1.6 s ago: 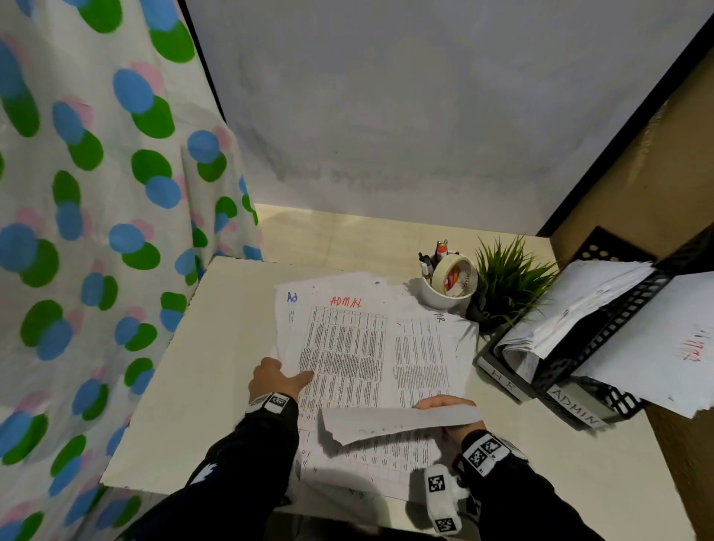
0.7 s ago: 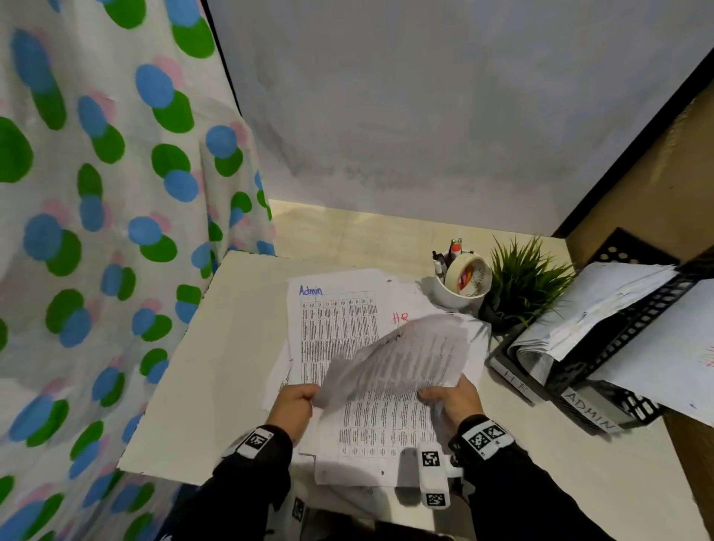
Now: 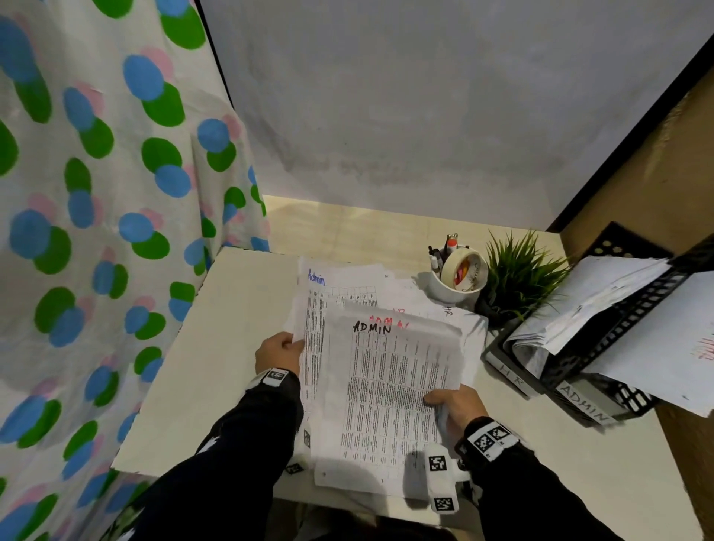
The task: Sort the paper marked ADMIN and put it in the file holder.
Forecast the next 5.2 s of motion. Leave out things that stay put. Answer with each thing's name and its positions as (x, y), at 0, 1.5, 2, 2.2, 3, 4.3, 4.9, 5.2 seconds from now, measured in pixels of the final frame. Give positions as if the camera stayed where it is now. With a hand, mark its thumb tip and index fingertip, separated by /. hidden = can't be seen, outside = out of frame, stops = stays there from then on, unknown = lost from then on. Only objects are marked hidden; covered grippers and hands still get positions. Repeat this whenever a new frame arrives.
first stack of printed sheets marked ADMIN: (386, 399) (412, 353) (411, 340) (420, 320) (488, 349) outside (681, 335) (681, 335)
left hand: (302, 342)/(298, 346) (383, 373)/(375, 350) (370, 338)/(364, 330) (379, 330)/(369, 317) (444, 344)/(442, 361) (640, 365)/(668, 334) (539, 357)/(566, 349) (390, 380)/(359, 360)
right hand: (429, 404)/(427, 386) (447, 356)/(450, 339) (445, 351)/(454, 321) (461, 342)/(469, 327) (561, 362)/(553, 353) (708, 349)/(708, 352) outside (495, 346)/(494, 346)

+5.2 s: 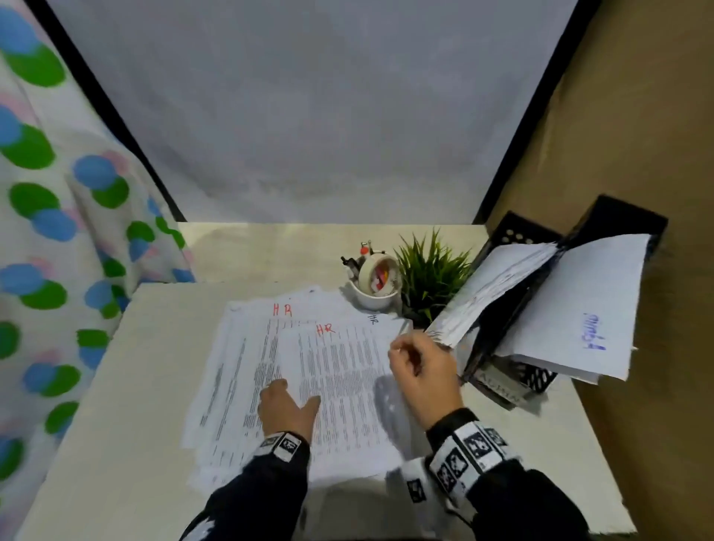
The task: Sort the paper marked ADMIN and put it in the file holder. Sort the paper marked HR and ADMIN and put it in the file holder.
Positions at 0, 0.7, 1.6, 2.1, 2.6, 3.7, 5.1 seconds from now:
first stack of printed sheets marked HR: (337, 385) (346, 425) (320, 431) (328, 417) (322, 433) (334, 410) (329, 440)
left hand: (317, 398)/(286, 383) (267, 426)/(288, 417) (255, 406)/(245, 396) (244, 419)/(258, 415) (249, 406)/(222, 391) (265, 422)/(260, 432) (205, 401)/(188, 406)
right hand: (395, 351)/(392, 352) (371, 391)/(372, 376) (351, 424)/(351, 410) (359, 405)/(370, 386) (360, 425)/(356, 411) (369, 412)/(372, 398) (364, 415)/(367, 416)

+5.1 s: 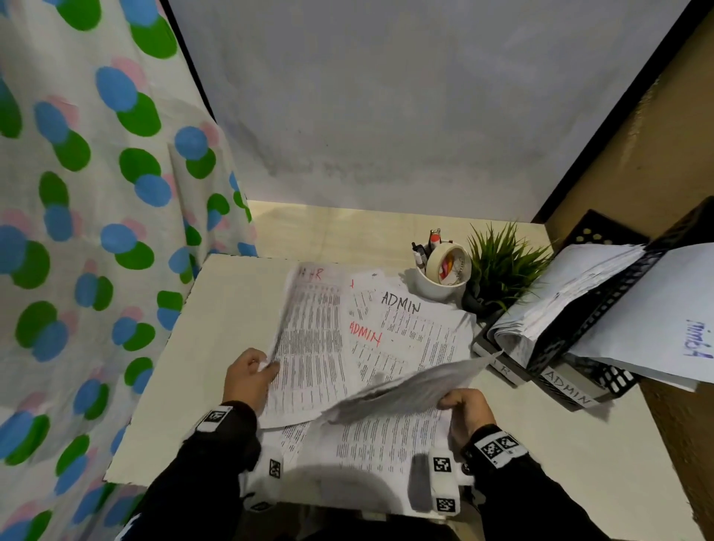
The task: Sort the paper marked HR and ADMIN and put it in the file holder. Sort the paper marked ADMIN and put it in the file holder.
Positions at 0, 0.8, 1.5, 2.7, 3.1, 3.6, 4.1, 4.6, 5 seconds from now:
first stack of printed sheets marked HR: (388, 418) (420, 326) (425, 243) (586, 292) (565, 272) stops
second stack of printed sheets marked ADMIN: (390, 351) (390, 351) (390, 351) (390, 351) (390, 351) (390, 351) (384, 410) (406, 418) (401, 384)
left hand: (277, 367)/(265, 369) (389, 350)/(376, 319) (388, 285)/(377, 305) (580, 280)/(574, 271) (519, 267)/(516, 261) (326, 391)/(298, 370) (333, 390)/(341, 397) (364, 363)/(365, 350) (338, 359)/(353, 358)
right hand: (435, 397)/(434, 398) (458, 341)/(461, 327) (571, 292)/(590, 272) (607, 303)/(600, 298) (582, 273)/(575, 273) (420, 390)/(423, 388) (422, 400)/(429, 399) (448, 406)/(448, 399) (438, 370)/(443, 364)

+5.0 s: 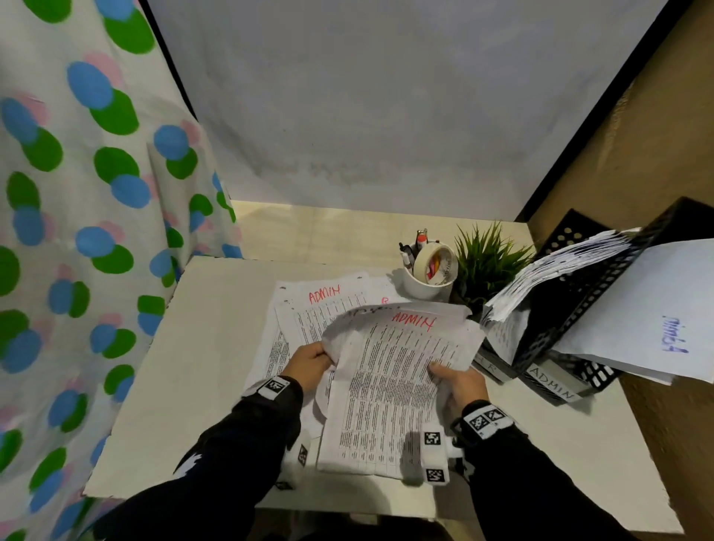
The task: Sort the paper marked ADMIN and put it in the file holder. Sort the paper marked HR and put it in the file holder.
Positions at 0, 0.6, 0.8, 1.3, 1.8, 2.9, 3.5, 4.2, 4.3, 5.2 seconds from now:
first stack of printed sheets marked ADMIN: (653, 310) (653, 310) (653, 310) (653, 310) (653, 310) (653, 310) (653, 310) (633, 306) (634, 306) hidden
second stack of printed sheets marked ADMIN: (390, 385) (373, 408) (373, 409) (358, 409) (409, 310) (415, 339) (442, 339) (626, 298) (668, 271) (658, 295)
left hand: (327, 362)/(342, 360) (303, 363)/(301, 365) (302, 358)/(296, 359) (270, 378)/(280, 380) (369, 331)/(357, 301) (359, 339)/(355, 325) (411, 317)/(386, 318) (570, 265)/(583, 287) (600, 256)/(626, 275) (639, 348)/(622, 293)
right hand: (427, 369)/(432, 364) (415, 404)/(414, 395) (413, 406)/(415, 396) (411, 399)/(408, 383) (443, 313)/(452, 293) (427, 342)/(438, 321) (489, 326)/(483, 311) (671, 343)/(673, 333) (682, 333)/(676, 325) (682, 312)/(688, 314)

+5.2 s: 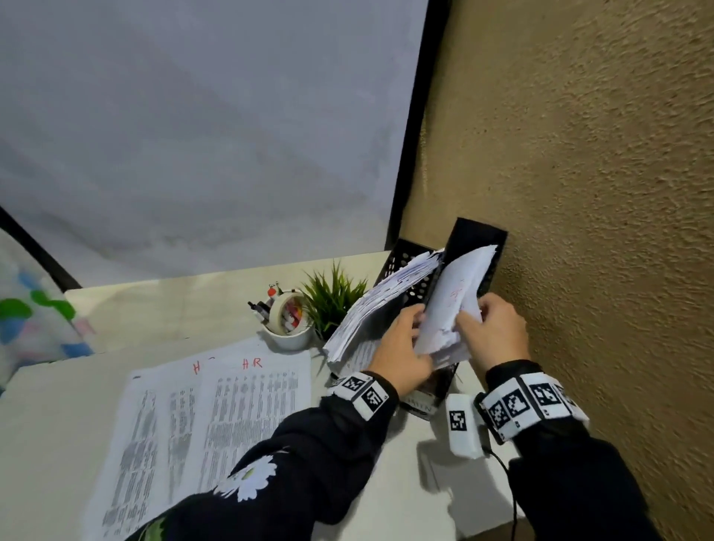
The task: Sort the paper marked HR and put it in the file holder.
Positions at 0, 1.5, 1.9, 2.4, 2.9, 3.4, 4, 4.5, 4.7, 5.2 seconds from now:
first stack of printed sheets marked HR: (374, 303) (374, 303) (374, 303) (374, 303) (374, 303) (374, 303) (374, 303) (390, 288) (405, 290) (409, 308)
second stack of printed sheets marked ADMIN: (454, 303) (473, 310) stops
second stack of printed sheets marked HR: (229, 424) (228, 464) (238, 465) (258, 442) (235, 465) (204, 386) (189, 342) (278, 296) (319, 290) (386, 292)
left hand: (443, 355)/(426, 309) (165, 449)/(150, 445) (182, 456)/(196, 448) (143, 477)/(91, 471) (162, 472)/(176, 463) (160, 430)/(159, 427) (161, 391)/(161, 414) (263, 286)/(262, 302) (304, 272)/(302, 283) (371, 285)/(371, 277)
right hand: (463, 316)/(469, 316) (288, 442)/(286, 427) (303, 440)/(303, 419) (312, 445)/(326, 442) (296, 435)/(301, 439) (277, 390)/(280, 368) (315, 339)/(318, 314) (366, 319)/(378, 326) (394, 320)/(400, 328) (418, 283)/(420, 289)

